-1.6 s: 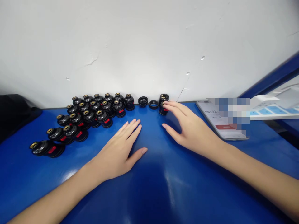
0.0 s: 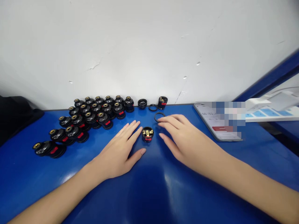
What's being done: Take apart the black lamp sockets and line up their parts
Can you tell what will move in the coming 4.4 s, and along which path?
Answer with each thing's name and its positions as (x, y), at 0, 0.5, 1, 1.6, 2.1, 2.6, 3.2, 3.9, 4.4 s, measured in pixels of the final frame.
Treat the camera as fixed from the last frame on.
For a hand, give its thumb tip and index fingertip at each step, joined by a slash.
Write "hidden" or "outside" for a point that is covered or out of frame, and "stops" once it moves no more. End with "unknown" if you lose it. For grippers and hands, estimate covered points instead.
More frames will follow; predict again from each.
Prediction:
black socket body with red switch: (148, 135) (148, 135) (150, 141) (150, 139) (148, 136) (150, 138) (150, 140) stops
black threaded ring: (160, 118) (160, 129) (160, 131) (161, 133) (161, 131) (160, 139) (159, 141) stops
left hand: (145, 150)/(146, 129) (144, 150)/(146, 130) (143, 146)/(148, 138) (144, 143)/(146, 134) (144, 142)/(144, 130) (145, 144)/(147, 133) (146, 147)/(149, 135) (145, 145)/(148, 136) (152, 155)/(151, 133)
right hand: (162, 132)/(156, 127) (162, 147)/(156, 134) (154, 146)/(151, 136) (157, 145)/(155, 126) (164, 138)/(159, 124) (162, 147)/(158, 136) (161, 150)/(159, 139) stops

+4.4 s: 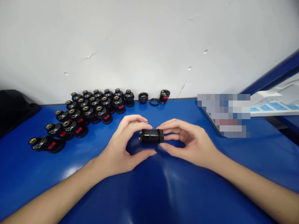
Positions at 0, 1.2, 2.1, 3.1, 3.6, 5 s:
black socket body with red switch: (150, 136) (150, 138) (151, 140) (151, 141) stops
left hand: (153, 150)/(153, 128) (149, 145)/(145, 116) (146, 147)/(142, 117) (147, 146)/(143, 116) (148, 147)/(143, 116) (148, 149)/(143, 120)
right hand: (161, 146)/(160, 132) (161, 149)/(159, 134) (161, 151)/(159, 135) (160, 151)/(159, 137) stops

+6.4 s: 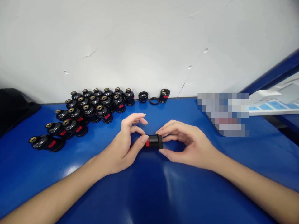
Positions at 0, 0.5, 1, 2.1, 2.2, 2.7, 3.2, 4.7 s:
left hand: (145, 140)/(144, 115) (153, 152)/(144, 116) (154, 156)/(146, 120) (149, 150)/(145, 121) (147, 147)/(147, 123) (149, 146)/(145, 119) (152, 150)/(145, 119) (153, 147)/(139, 119)

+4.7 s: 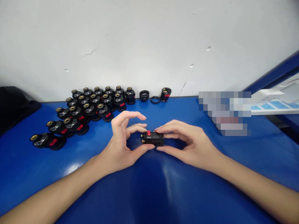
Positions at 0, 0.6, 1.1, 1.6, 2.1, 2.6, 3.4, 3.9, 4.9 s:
black socket body with red switch: (152, 138) (150, 134) (152, 134) (152, 134) (152, 134) (152, 134) (156, 125) (155, 128) (154, 132)
black threaded ring: (160, 139) (152, 141) (152, 140) (152, 140) (152, 140) (152, 140) (161, 129) (163, 128) (161, 133)
black domed socket cap: (144, 95) (144, 95) (144, 95) (144, 94) (145, 98) (140, 114) (138, 117) (144, 126) (142, 131)
left hand: (154, 145)/(140, 117) (153, 142)/(136, 115) (152, 141)/(152, 126) (152, 141)/(151, 131) (142, 124)/(142, 113) (137, 119)/(136, 113) (135, 117)/(136, 114) (139, 123)/(140, 125) (148, 138)/(144, 113)
right hand: (160, 148)/(156, 134) (165, 134)/(159, 129) (163, 108)/(156, 109) (148, 95)/(144, 97) (152, 103)/(147, 105) (147, 114)/(143, 117) (159, 136)/(156, 122) (161, 135)/(158, 124) (160, 140)/(156, 129)

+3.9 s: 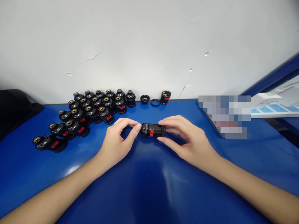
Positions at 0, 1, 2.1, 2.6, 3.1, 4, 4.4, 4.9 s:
black socket body with red switch: (156, 131) (154, 135) (156, 136) (155, 138) (158, 134) (135, 115) (133, 106) (132, 106)
black threaded ring: (163, 131) (161, 136) (163, 136) (163, 137) (165, 134) hidden hidden hidden
black domed socket cap: (145, 129) (143, 134) (144, 134) (144, 137) (147, 132) (134, 109) (132, 101) (131, 101)
left hand: (140, 126)/(141, 128) (149, 141)/(144, 116) (148, 138)/(143, 115) (148, 143)/(147, 122) (150, 142)/(150, 126) (140, 133)/(145, 120) (141, 134)/(144, 117) (141, 134)/(142, 118)
right hand: (161, 138)/(158, 127) (160, 143)/(156, 131) (160, 143)/(158, 132) (159, 144)/(158, 133) (160, 142)/(161, 131) (159, 141)/(156, 132) (159, 141)/(155, 132) (157, 142)/(150, 130)

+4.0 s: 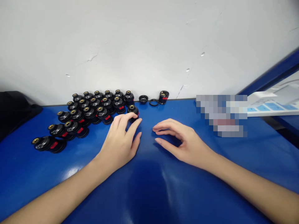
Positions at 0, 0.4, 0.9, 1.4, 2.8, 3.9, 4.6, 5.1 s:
black socket body with red switch: (133, 115) (131, 106) stops
black domed socket cap: (132, 109) (130, 101) stops
black socket body with red switch: (164, 97) (164, 97) (164, 97) (164, 97) (153, 131) (153, 131) (154, 131) (149, 134)
black threaded ring: (154, 102) (154, 102) (154, 102) (154, 102) (154, 102) (165, 127) stops
left hand: (138, 133)/(143, 120) (139, 133)/(142, 117) (139, 133)/(140, 118) (139, 133)/(142, 120) (145, 140)/(150, 136) (146, 139)/(149, 133) (144, 140)/(161, 128) (145, 141)/(154, 132)
right hand: (157, 140)/(154, 131) (157, 140)/(153, 132) (155, 142)/(148, 129) (162, 119)/(162, 99) (158, 134)/(158, 115) (167, 131)/(166, 126) (164, 133)/(161, 124) (163, 134)/(160, 124)

